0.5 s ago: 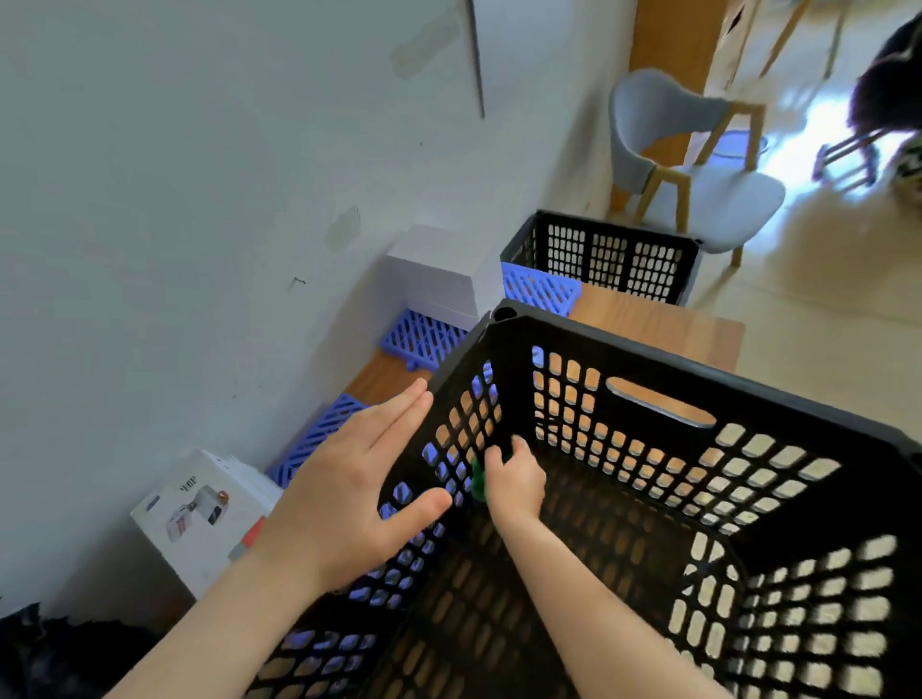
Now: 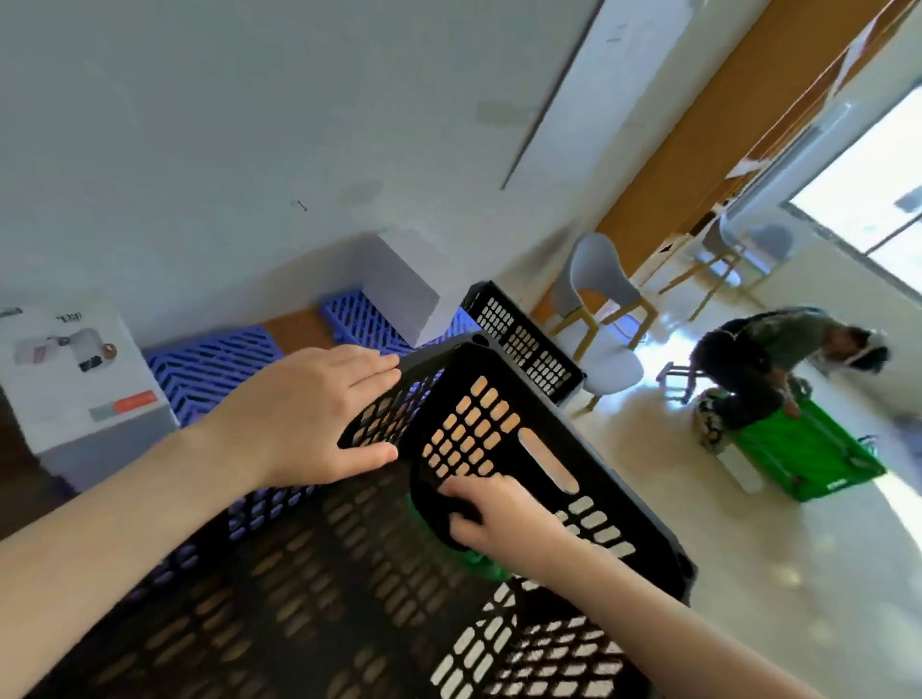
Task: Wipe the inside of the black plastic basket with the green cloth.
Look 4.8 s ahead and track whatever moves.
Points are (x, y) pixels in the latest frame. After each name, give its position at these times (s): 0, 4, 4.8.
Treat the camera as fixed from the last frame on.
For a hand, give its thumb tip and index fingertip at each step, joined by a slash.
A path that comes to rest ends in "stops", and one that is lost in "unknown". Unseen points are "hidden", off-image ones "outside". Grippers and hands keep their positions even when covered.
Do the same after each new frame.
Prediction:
green cloth with black backing: (454, 527) (522, 484) (441, 431)
left hand: (396, 449)/(391, 375) (380, 422)/(410, 378) (381, 406)/(407, 370)
right hand: (448, 516)/(433, 492) (550, 520)/(525, 504) (455, 468)/(433, 443)

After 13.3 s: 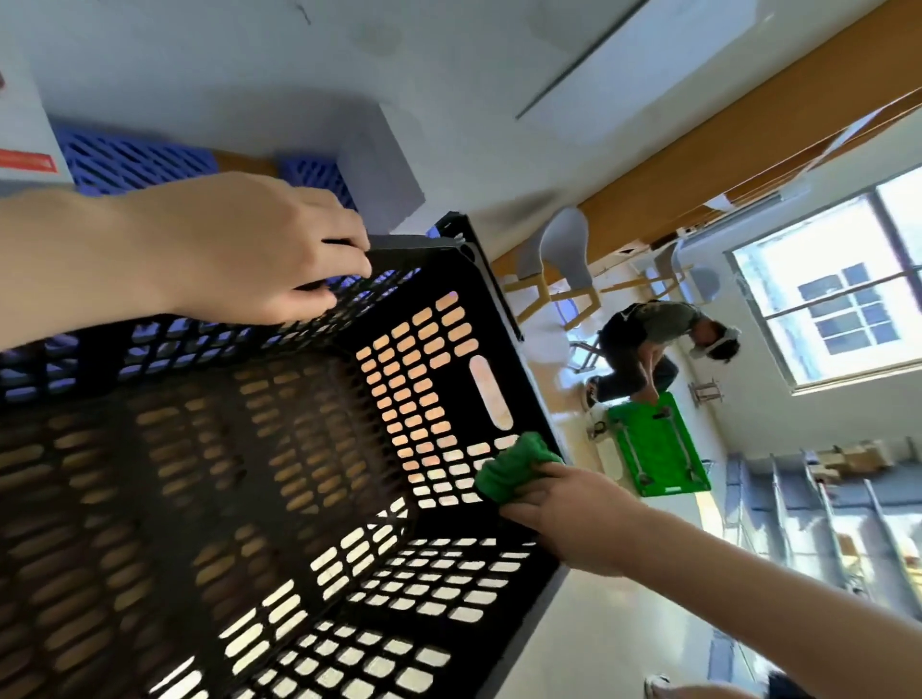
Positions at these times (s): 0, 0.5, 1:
green cloth with black backing: (516, 468) (441, 490) (547, 489)
right hand: (537, 522)/(500, 501) (428, 552)/(406, 513) (517, 547)/(498, 500)

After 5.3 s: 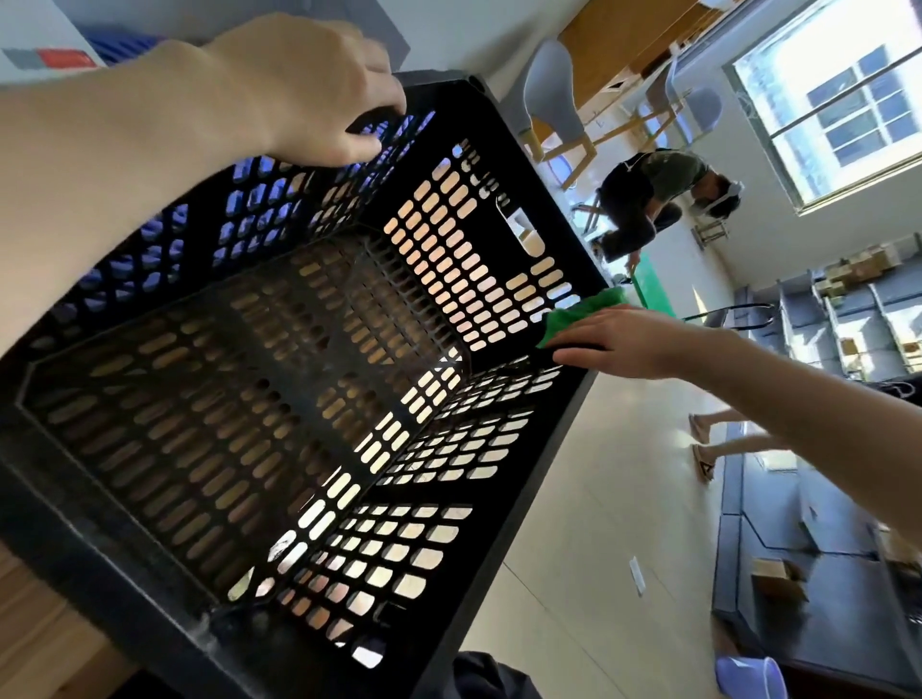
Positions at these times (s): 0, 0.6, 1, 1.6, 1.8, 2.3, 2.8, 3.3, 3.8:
green cloth with black backing: hidden (497, 427) (520, 421) (444, 378) (431, 387) (361, 381) (357, 371) (372, 479) (381, 563)

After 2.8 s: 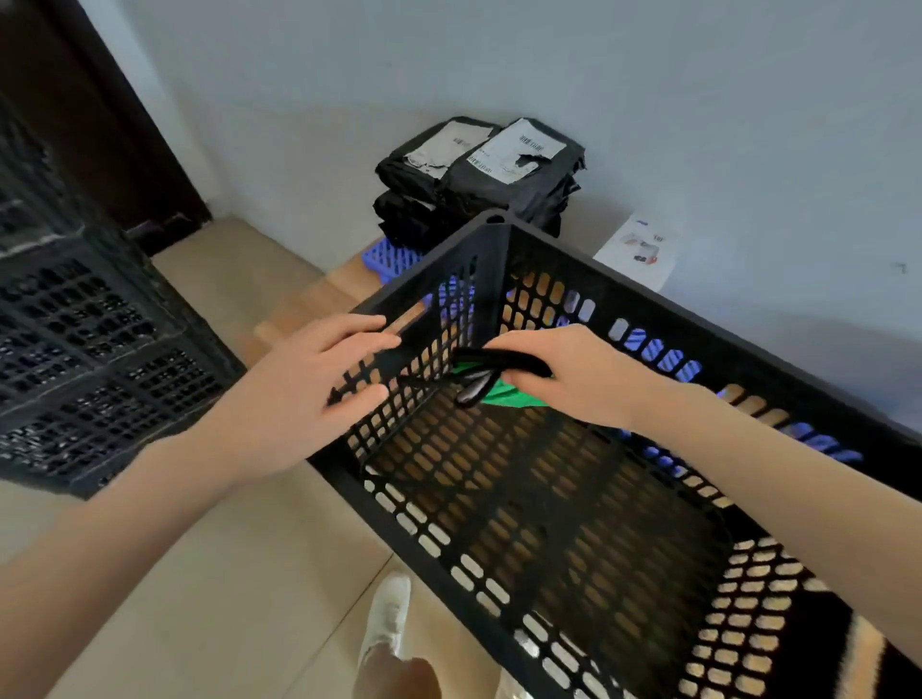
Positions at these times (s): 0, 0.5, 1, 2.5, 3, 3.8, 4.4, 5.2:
green cloth with black backing: (493, 379) (423, 403) (370, 408) (376, 437) (381, 469) (382, 472) (381, 473) (388, 487)
left hand: (380, 390)/(397, 340) (361, 423)/(352, 350) (383, 401)/(354, 330) (377, 404)/(365, 367) stops
right hand: (504, 371)/(475, 348) (434, 396)/(410, 365) (378, 411)/(361, 364) (377, 449)/(347, 421) (371, 487)/(358, 460) (393, 501)/(364, 464) (401, 514)/(370, 466) (411, 526)/(381, 478)

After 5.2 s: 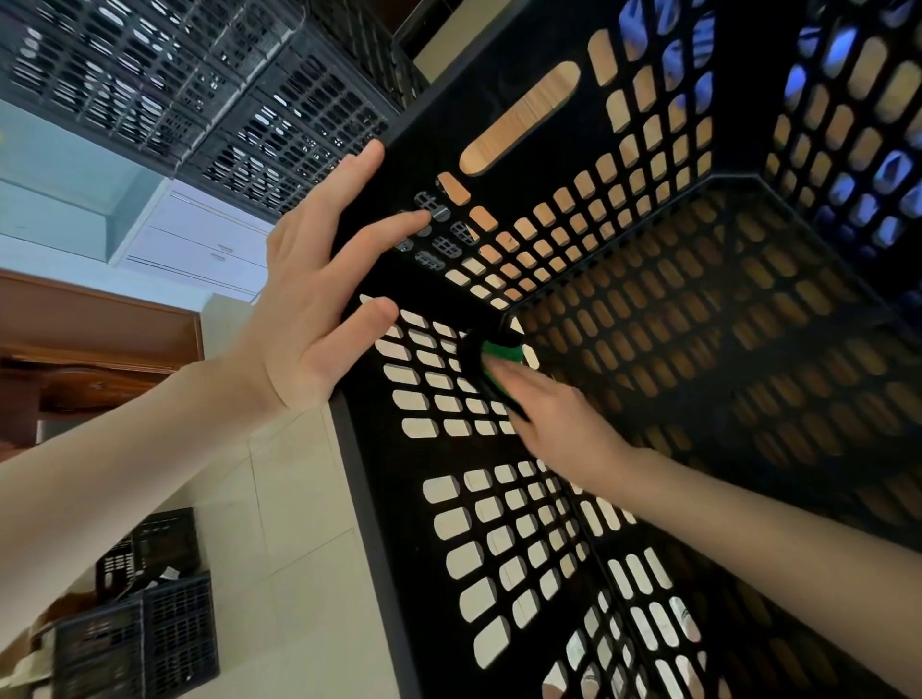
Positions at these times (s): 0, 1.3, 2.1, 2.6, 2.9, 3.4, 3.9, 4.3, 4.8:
green cloth with black backing: (493, 365) (427, 393) (455, 419) (460, 430) (512, 441) (438, 499) (565, 471) (491, 555) (536, 542)
left hand: (398, 283)/(422, 220) (398, 284)/(422, 221) (396, 285)/(420, 219) (396, 282)/(421, 217) (395, 283)/(420, 218) (410, 347)/(426, 258) (477, 369)/(479, 296) (468, 368)/(475, 296) (461, 369)/(471, 299)
right hand: (510, 414)/(485, 352) (466, 456)/(416, 387) (493, 490)/(445, 427) (486, 506)/(441, 422) (532, 511)/(500, 437) (480, 587)/(421, 492) (574, 514)/(547, 446) (541, 649)/(471, 545) (562, 610)/(511, 517)

